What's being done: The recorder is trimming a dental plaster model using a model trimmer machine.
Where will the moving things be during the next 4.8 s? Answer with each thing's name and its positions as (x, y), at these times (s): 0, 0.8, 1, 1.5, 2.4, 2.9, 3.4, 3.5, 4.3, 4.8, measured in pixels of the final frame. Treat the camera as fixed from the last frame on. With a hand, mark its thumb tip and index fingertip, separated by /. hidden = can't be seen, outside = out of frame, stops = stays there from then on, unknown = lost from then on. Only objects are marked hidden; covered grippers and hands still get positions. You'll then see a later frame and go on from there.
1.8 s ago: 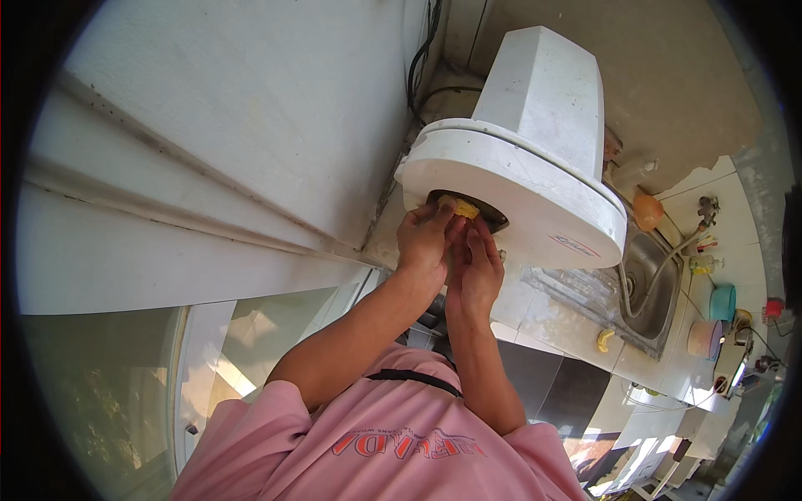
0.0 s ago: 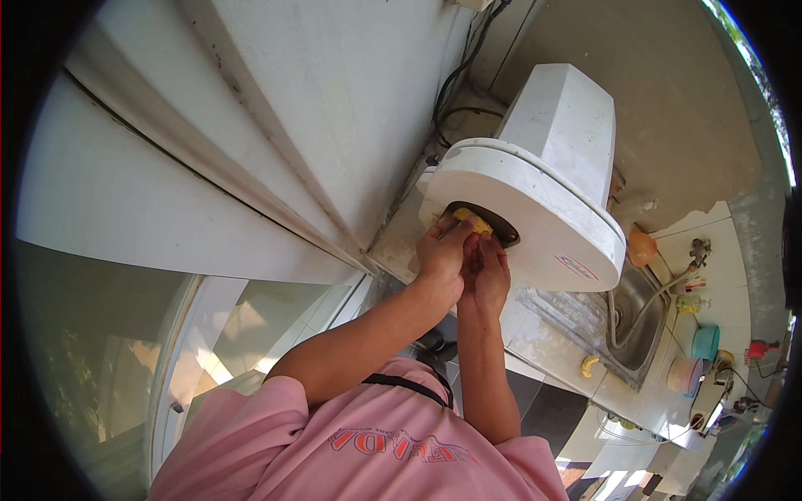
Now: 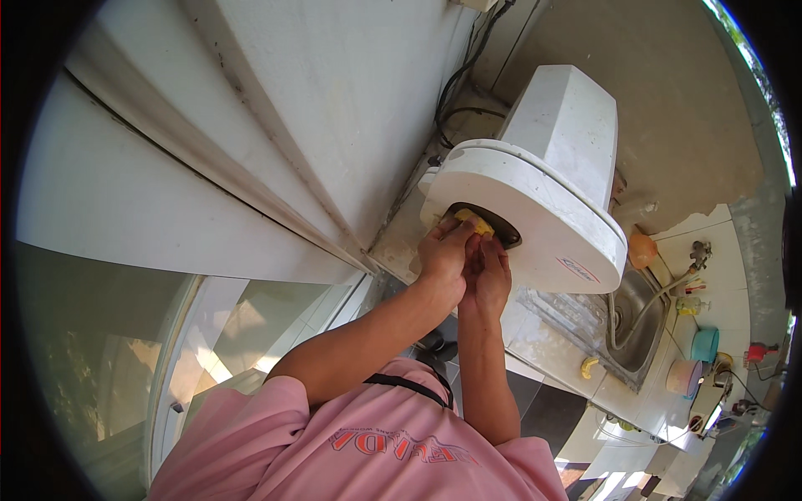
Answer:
right hand: (487, 239)/(491, 236) (490, 240)/(492, 236) (490, 239)/(492, 234) (490, 250)/(492, 237) (482, 249)/(484, 234) (485, 253)/(486, 237) (482, 262)/(486, 242) (484, 259)/(487, 240) (485, 257)/(492, 236) (478, 252)/(484, 229)

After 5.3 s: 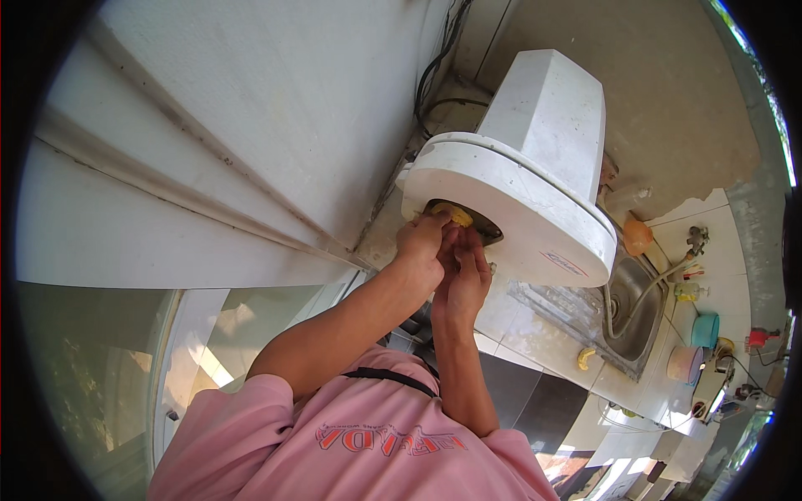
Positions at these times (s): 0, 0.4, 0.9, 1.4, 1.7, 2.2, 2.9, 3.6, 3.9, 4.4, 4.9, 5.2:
yellow dental plaster model: (456, 215) (457, 215) (462, 214) (460, 212) (455, 207) (456, 223) (516, 303) (489, 282) (459, 246) (459, 232) stops
left hand: (448, 210)/(444, 212) (448, 209)/(444, 213) (454, 210)/(451, 214) (450, 207)/(446, 211) (441, 202)/(438, 204) (441, 222)/(439, 212) (503, 298)/(503, 270) (487, 281)/(480, 267) (451, 237)/(455, 235) (451, 220)/(453, 223) stops
right hand: (460, 247)/(467, 226) (461, 246)/(466, 225) (467, 248)/(472, 228) (466, 244)/(471, 226) (459, 243)/(468, 221) (468, 256)/(473, 232) (530, 313)/(534, 297) (495, 297)/(485, 286) (466, 259)/(466, 250) (465, 244)/(466, 237) stops

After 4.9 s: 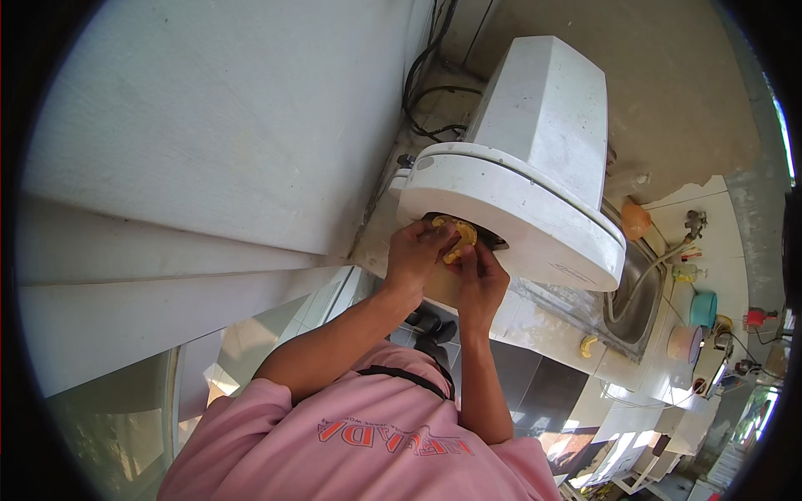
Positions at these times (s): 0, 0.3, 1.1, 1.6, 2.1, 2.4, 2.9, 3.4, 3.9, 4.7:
yellow dental plaster model: (459, 235) (461, 234) (458, 256) (461, 247) (452, 230) (451, 228) (452, 231) (444, 229) (437, 239) (452, 238)
left hand: (450, 226)/(452, 227) (454, 224)/(454, 226) (455, 262)/(458, 240) (455, 266)/(457, 242) (443, 225)/(442, 223) (445, 221)/(444, 221) (446, 219)/(450, 220) (436, 219)/(439, 221) (434, 246)/(433, 235) (444, 236)/(442, 235)
right hand: (469, 247)/(468, 238) (468, 248)/(468, 239) (471, 271)/(482, 254) (477, 264)/(493, 244) (472, 238)/(462, 235) (471, 233)/(461, 231) (473, 236)/(465, 235) (469, 230)/(459, 230) (463, 257)/(468, 245) (473, 250)/(472, 244)

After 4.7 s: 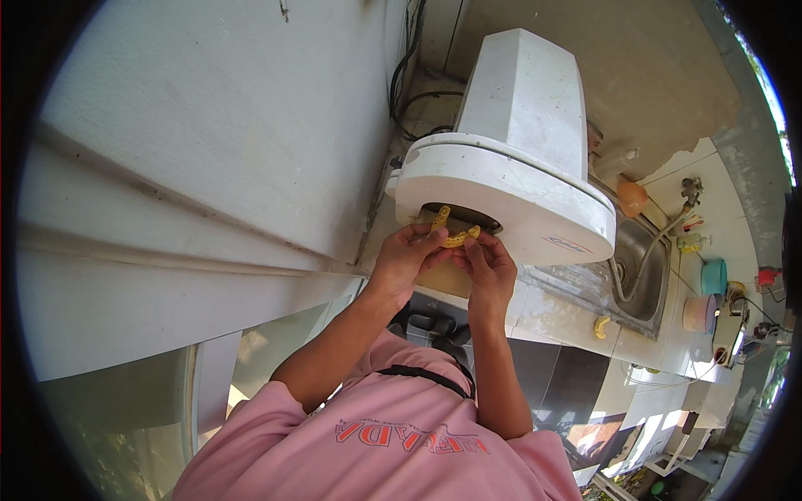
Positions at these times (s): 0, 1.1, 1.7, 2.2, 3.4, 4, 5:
yellow dental plaster model: (452, 234) (446, 231) (449, 228) (466, 264) (584, 283) stops
yellow dental plaster model: (600, 327) (600, 327) (600, 327) (600, 327) (604, 326) (553, 312) (442, 236)
left hand: (442, 229)/(441, 229) (449, 232)/(441, 229) (450, 230)/(443, 226) (467, 275)/(464, 253) (521, 308)/(516, 296) (487, 308)/(488, 295) (435, 253)/(439, 230)
right hand: (472, 239)/(471, 235) (472, 237)/(467, 225) (475, 239)/(469, 226) (486, 271)/(490, 260) (606, 315)/(607, 318) (540, 316)/(549, 308) (455, 260)/(465, 246)

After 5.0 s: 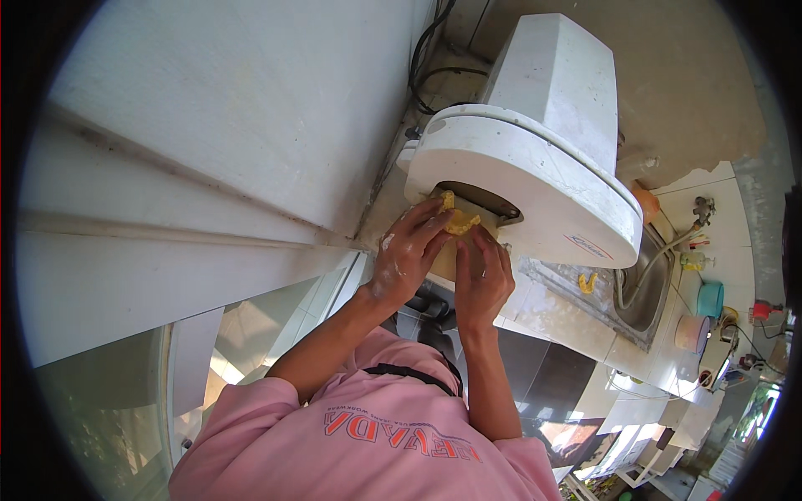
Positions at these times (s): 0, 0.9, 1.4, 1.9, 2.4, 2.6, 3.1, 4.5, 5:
yellow dental plaster model: (457, 219) (463, 213) (468, 214) (470, 211) (468, 218) (469, 215) (473, 219) (471, 211) (476, 209)
left hand: (443, 236)/(451, 211) (444, 229)/(451, 207) (450, 237)/(463, 220) (448, 232)/(464, 216) (452, 242)/(455, 229) (454, 245)/(454, 230) (452, 208)/(456, 210) (463, 199)/(461, 203) (454, 193)/(454, 200)
right hand: (464, 245)/(477, 232) (468, 242)/(477, 228) (474, 242)/(478, 224) (474, 239)/(478, 219) (469, 238)/(470, 222) (471, 229)/(471, 217) (477, 227)/(482, 212) (462, 226)/(472, 222) (468, 223)/(479, 211)

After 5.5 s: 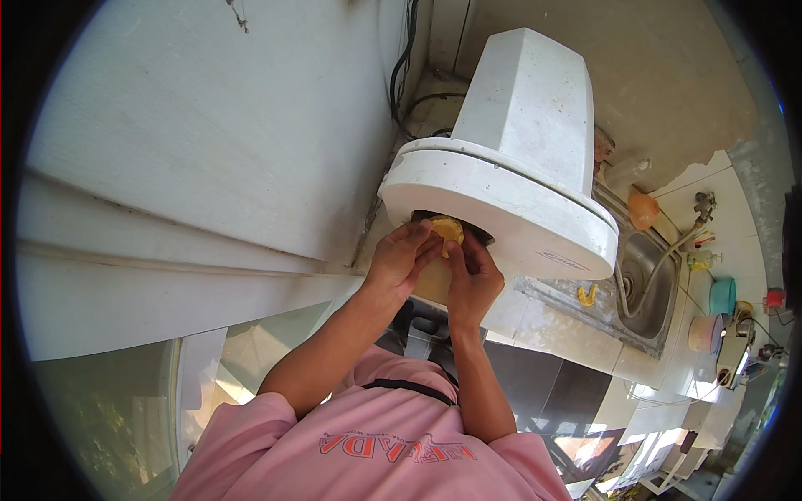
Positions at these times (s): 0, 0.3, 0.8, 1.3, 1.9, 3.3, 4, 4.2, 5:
right hand: (453, 245)/(464, 234) (453, 241)/(464, 231) (454, 246)/(466, 233) (455, 243)/(466, 231) (458, 240)/(455, 232) stops

